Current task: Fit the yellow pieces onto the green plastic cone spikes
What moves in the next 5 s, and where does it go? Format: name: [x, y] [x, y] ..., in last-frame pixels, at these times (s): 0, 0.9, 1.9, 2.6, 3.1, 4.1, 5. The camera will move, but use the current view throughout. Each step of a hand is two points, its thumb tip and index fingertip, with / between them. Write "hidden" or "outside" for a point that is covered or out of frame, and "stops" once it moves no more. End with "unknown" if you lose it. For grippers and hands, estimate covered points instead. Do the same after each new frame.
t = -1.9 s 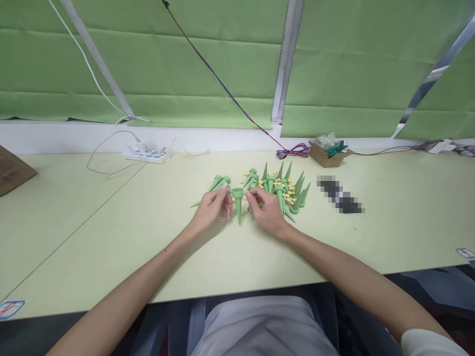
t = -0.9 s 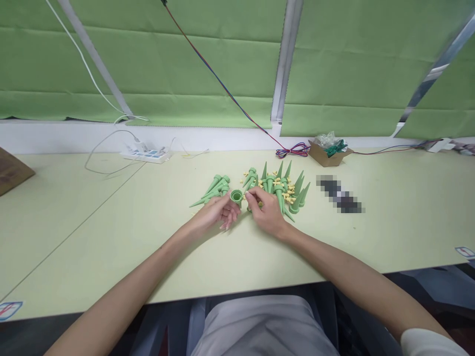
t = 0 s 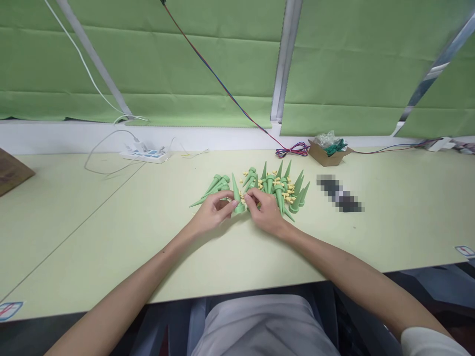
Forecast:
left hand: [241, 202]/[235, 208] [233, 190]/[232, 214] [245, 211]/[237, 210] [242, 206]/[240, 202] [234, 189]/[234, 211] [240, 199]/[237, 211] [242, 205]/[239, 208]
right hand: [245, 196]/[248, 205] [253, 188]/[252, 197] [246, 196]/[247, 205] [245, 197]/[246, 206] [249, 192]/[248, 200] [245, 195]/[247, 203] [244, 195]/[248, 203]

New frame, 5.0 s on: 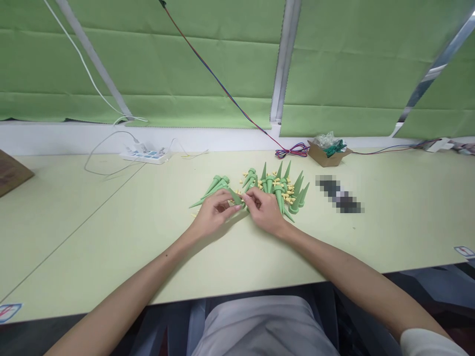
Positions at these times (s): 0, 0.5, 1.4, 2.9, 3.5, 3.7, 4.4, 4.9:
left hand: [242, 206]/[239, 209] [241, 202]/[239, 196] [242, 205]/[235, 214] [239, 193]/[242, 211] [243, 207]/[235, 215] [242, 207]/[233, 213] [239, 205]/[242, 203] [235, 196]/[235, 206]

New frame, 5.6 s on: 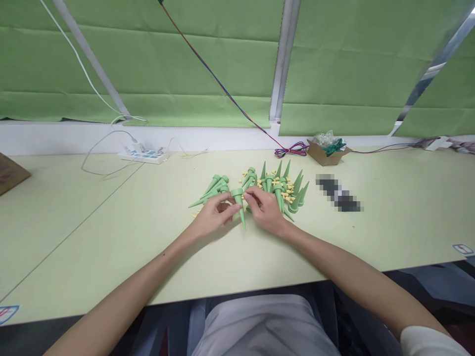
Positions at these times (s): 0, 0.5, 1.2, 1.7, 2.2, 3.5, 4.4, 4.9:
left hand: [242, 205]/[234, 211] [242, 206]/[237, 200] [232, 188]/[236, 212] [233, 193]/[236, 210] [242, 207]/[237, 204] [237, 197]/[239, 220] [243, 208]/[234, 211] [244, 209]/[235, 200]

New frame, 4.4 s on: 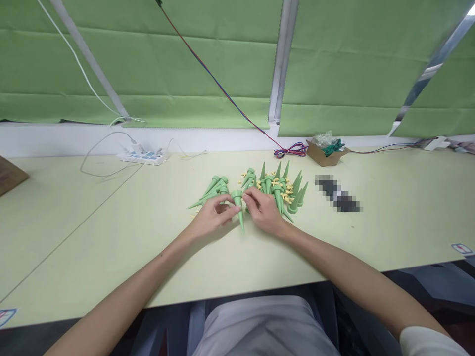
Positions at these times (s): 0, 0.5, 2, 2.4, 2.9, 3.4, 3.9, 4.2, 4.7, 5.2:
left hand: [243, 208]/[233, 211] [243, 210]/[235, 201] [237, 199]/[239, 209] [241, 208]/[234, 213] [241, 206]/[238, 202] [234, 193]/[238, 221] [237, 199]/[240, 218] [242, 211]/[233, 218] [242, 210]/[231, 213] [241, 207]/[232, 212]

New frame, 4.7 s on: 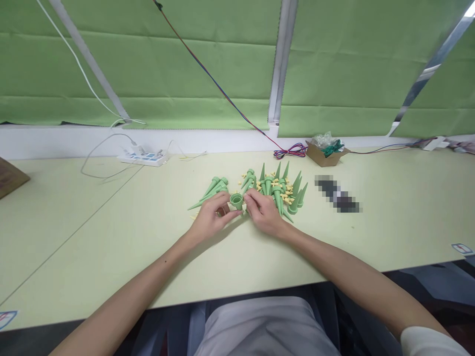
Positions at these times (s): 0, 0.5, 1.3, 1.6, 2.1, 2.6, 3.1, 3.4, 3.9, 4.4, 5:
left hand: [242, 211]/[231, 214] [241, 208]/[233, 213] [237, 196]/[236, 212] [236, 199]/[236, 209] [240, 207]/[235, 209] [238, 205]/[236, 203] [236, 195]/[238, 221] [238, 198]/[242, 219] [241, 207]/[236, 216] [242, 211]/[235, 203] [242, 208]/[235, 214]

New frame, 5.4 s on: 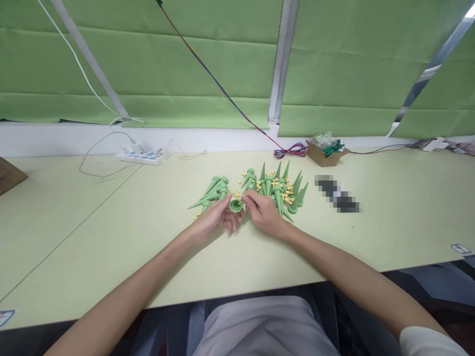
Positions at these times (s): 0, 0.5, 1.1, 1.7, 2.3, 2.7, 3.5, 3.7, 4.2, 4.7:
left hand: [238, 194]/[241, 215] [242, 204]/[238, 214] [240, 208]/[233, 216] [241, 207]/[239, 198] [239, 200]/[240, 213] [241, 205]/[235, 209] stops
right hand: [245, 197]/[246, 207] [243, 200]/[246, 209] [243, 199]/[247, 208] [245, 195]/[248, 204] [247, 194]/[249, 203] [245, 193]/[249, 204] [242, 201]/[246, 210] [241, 203]/[244, 212] [242, 200]/[248, 210] [236, 203]/[246, 210]

